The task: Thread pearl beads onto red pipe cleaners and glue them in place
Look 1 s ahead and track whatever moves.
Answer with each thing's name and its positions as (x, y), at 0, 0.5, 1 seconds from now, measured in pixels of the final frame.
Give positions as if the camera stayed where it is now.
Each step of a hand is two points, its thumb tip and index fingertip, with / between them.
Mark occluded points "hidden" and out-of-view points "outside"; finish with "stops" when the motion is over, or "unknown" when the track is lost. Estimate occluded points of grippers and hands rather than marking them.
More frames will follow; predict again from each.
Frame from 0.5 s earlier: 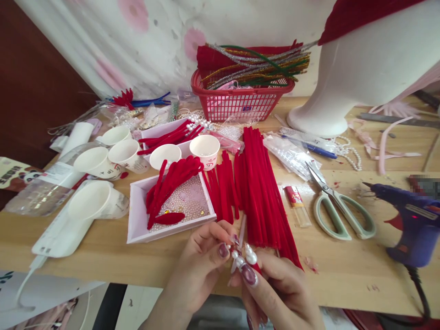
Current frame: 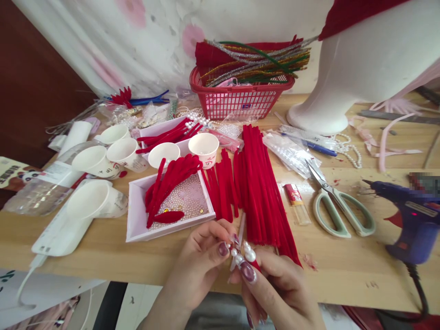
left hand: (231, 246)/(230, 245) (233, 251)/(228, 252) (234, 258)/(227, 257)

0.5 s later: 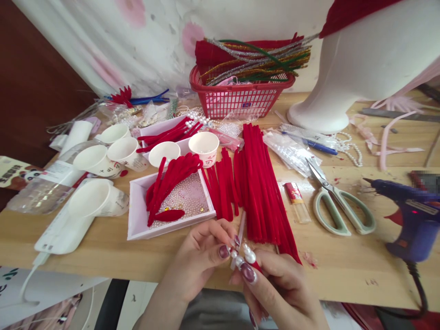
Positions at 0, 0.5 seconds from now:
right hand: (245, 264)/(232, 302) (246, 267)/(224, 294)

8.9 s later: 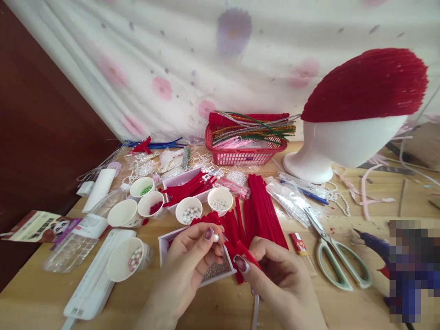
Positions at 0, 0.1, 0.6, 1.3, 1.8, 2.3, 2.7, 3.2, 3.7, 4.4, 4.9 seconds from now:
pair of short red pipe cleaners: (246, 258) (249, 251) (254, 252) (262, 253) (266, 254) (265, 252) (264, 257) (263, 251) (246, 258) (235, 260) (235, 259)
white pearl bead: (215, 238) (182, 217) (199, 225) (224, 236) (240, 240) (240, 237) (240, 240) (245, 247) (238, 265) (225, 269) (227, 266)
white pearl bead: hidden hidden hidden hidden hidden hidden (222, 242) (225, 247) (218, 232) (221, 237) (224, 238)
left hand: (216, 229)/(216, 228) (188, 216)/(185, 212) (185, 215)/(191, 222) (227, 224)/(221, 255) (247, 235)/(243, 241) (246, 232)/(241, 238) (244, 236)/(243, 239) (250, 242)/(248, 248) (222, 219)/(224, 226) (223, 223)/(230, 224) (225, 226)/(232, 226)

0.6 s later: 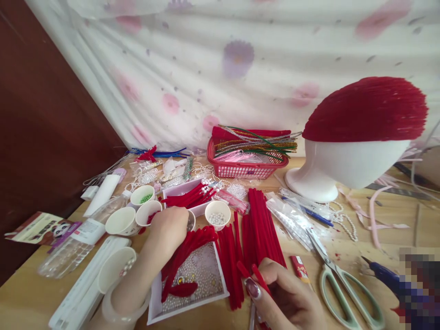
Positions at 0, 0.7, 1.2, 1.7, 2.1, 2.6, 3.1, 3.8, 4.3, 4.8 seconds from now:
pair of short red pipe cleaners: (246, 275) (254, 277) (259, 277) (258, 275) (258, 280) (256, 274) (237, 281) (226, 282) stops
white pearl bead: (192, 239) (216, 253) (232, 260) (233, 256) (232, 259) (238, 267) (228, 287) (215, 291) (218, 287) (217, 287)
white pearl bead: hidden hidden hidden hidden (214, 260) (217, 265) (210, 249) (214, 254) (217, 256) (223, 262)
left hand: (181, 227)/(186, 234) (220, 241)/(213, 274) (239, 256)/(236, 261) (239, 252)/(234, 257) (236, 256)/(237, 259) (243, 263)/(242, 269) (215, 235)/(218, 242) (217, 239)/(222, 242) (219, 242)/(224, 244) (225, 245)/(230, 252)

